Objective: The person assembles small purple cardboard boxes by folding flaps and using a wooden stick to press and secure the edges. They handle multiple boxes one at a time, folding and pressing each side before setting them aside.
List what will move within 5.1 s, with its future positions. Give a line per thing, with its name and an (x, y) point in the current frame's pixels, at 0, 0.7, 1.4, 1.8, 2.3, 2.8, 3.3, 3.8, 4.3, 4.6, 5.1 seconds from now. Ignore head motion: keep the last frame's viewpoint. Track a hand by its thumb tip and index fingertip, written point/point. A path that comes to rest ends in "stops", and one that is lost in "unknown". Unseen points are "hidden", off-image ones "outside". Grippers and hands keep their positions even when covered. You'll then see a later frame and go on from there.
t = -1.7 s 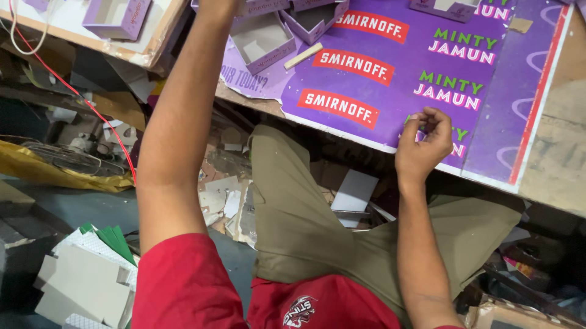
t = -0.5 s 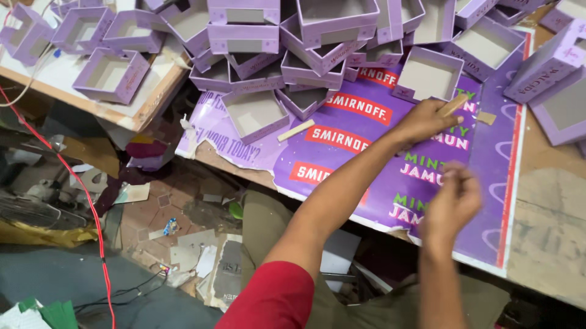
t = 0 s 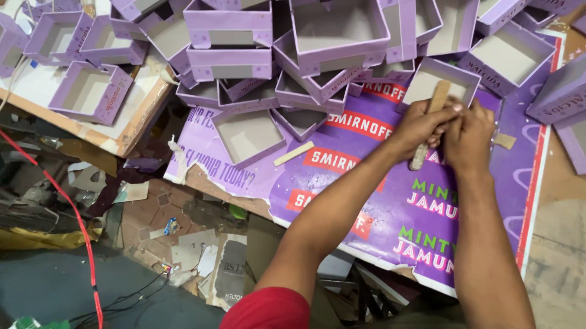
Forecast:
flat wooden stick: (430, 123) (407, 94) (441, 85) (433, 102) (394, 124) (405, 126) (430, 120) (420, 111) (433, 124) (414, 103) (427, 112)
purple cardboard box: (440, 88) (501, 77) (474, 111) (466, 114) (466, 115) (459, 113) (458, 110) (454, 108) (455, 108) (454, 104) (445, 103)
left hand: (457, 107)/(456, 116) (417, 97)/(409, 81) (428, 110)/(445, 72) (411, 116)/(435, 93) (405, 124)/(418, 104) (412, 128)/(433, 106) (423, 128)/(433, 106) (424, 120)/(425, 104) (431, 125)/(431, 109) (416, 111)/(414, 95) (428, 120)/(426, 102)
right hand: (457, 113)/(453, 102) (469, 118)/(477, 122) (499, 125)/(516, 105) (493, 127)/(507, 112) (485, 124)/(508, 112) (478, 124)/(503, 110) (476, 125)/(505, 108) (472, 123)/(497, 110) (471, 122)/(497, 107) (470, 122)/(490, 112) (475, 116)/(511, 107)

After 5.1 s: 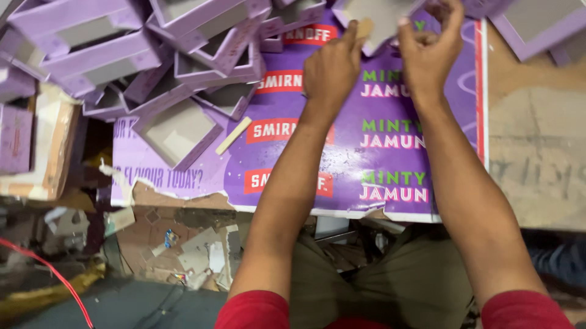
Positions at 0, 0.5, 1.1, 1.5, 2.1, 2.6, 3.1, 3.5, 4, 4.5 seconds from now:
flat wooden stick: (359, 35) (319, 77) (309, 79) (318, 70) (338, 49) hidden hidden hidden (334, 136) (343, 115)
purple cardboard box: (377, 16) (384, 34) stops
purple cardboard box: hidden outside (509, 129) (468, 138) (387, 64) (364, 61) (349, 68) (348, 68) (336, 64) (335, 61)
left hand: (362, 43)/(355, 24) (350, 45)/(337, 30) (348, 38)/(336, 43) (339, 34)/(336, 33) (345, 60)/(334, 42) (318, 91)/(328, 59) (339, 112)/(344, 85) (311, 91)/(315, 61) (355, 108)/(354, 99) (355, 111)/(353, 93)
right hand: (406, 22)/outside (582, 111)/outside (517, 129)/(553, 97) (504, 121)/(518, 111) (412, 70)/(432, 41) (379, 81)/(395, 54) (365, 87)/(379, 56) (356, 92)/(373, 59) (350, 98)/(364, 56) (354, 97)/(365, 51)

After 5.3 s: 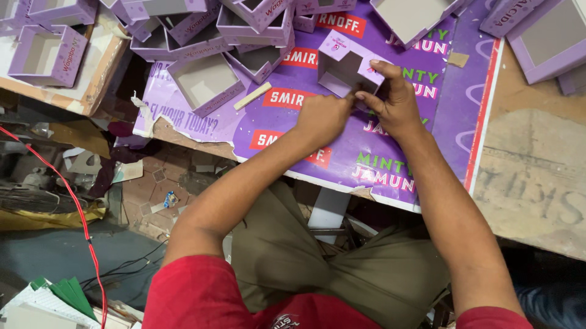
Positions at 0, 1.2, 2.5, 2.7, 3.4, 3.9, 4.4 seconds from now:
left hand: (341, 107)/(347, 92) (333, 104)/(344, 84) (349, 115)/(353, 105) (352, 108)/(356, 99) (309, 89)/(323, 65) (313, 98)/(327, 68) (345, 119)/(350, 110)
right hand: (358, 95)/(375, 64) (355, 92)/(369, 63) (349, 94)/(371, 60) (349, 93)/(370, 60) (348, 95)/(362, 63) (345, 99)/(361, 66) (346, 99)/(365, 68)

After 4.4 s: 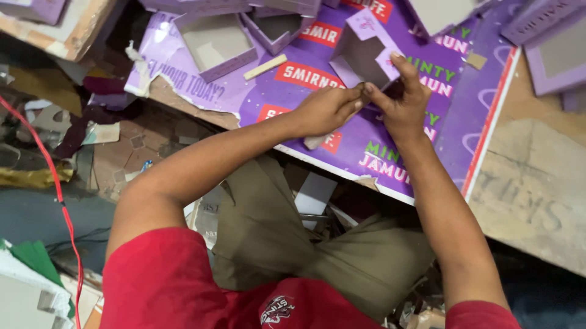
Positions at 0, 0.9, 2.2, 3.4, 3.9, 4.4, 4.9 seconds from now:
flat wooden stick: (326, 131) hidden (322, 82) (340, 102) (344, 97) (311, 37) (328, 54)
purple cardboard box: (366, 53) (361, 60) (356, 71) (353, 61) (357, 58) stops
left hand: (359, 105)/(364, 97) (324, 76)/(339, 57) (323, 101)/(320, 64) (327, 111)/(345, 87) (330, 104)/(345, 84) (307, 48)/(317, 29) (319, 71)/(332, 46)
right hand: (365, 84)/(392, 53) (361, 86)/(384, 55) (390, 70)/(409, 61) (342, 110)/(365, 96) (341, 110)/(367, 95) (340, 106)/(372, 99) (341, 110)/(372, 99)

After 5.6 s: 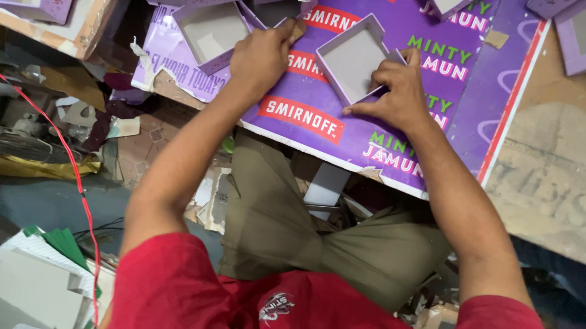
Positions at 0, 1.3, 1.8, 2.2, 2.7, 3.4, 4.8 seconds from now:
flat wooden stick: (293, 33) (309, 66) (358, 34) (339, 27) (343, 19) hidden hidden
left hand: (293, 40)/(301, 19) (300, 79)/(302, 51) (347, 52)/(360, 18) (328, 39)/(340, 13) (332, 28)/(334, 16) (322, 19)/(324, 12) unknown
right hand: (347, 115)/(374, 92) (361, 86)/(362, 83) (388, 75)/(368, 73) (390, 76)/(368, 75) (385, 76)/(365, 71) (372, 85)/(362, 76) (464, 37)/(440, 48)

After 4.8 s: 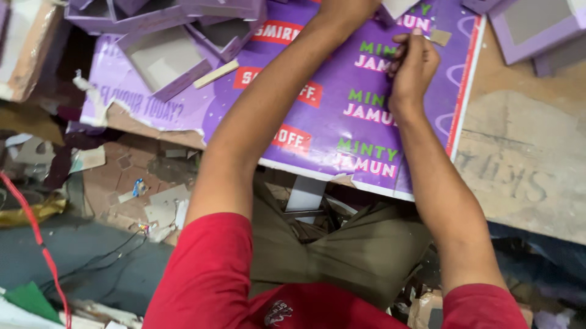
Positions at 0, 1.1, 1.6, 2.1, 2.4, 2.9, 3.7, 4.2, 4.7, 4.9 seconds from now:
flat wooden stick: hidden hidden hidden hidden (333, 65) (335, 80) hidden hidden hidden hidden
purple cardboard box: hidden hidden (482, 115) (382, 117) (380, 112) (380, 46) (377, 40) (368, 38) (362, 43) (354, 46)

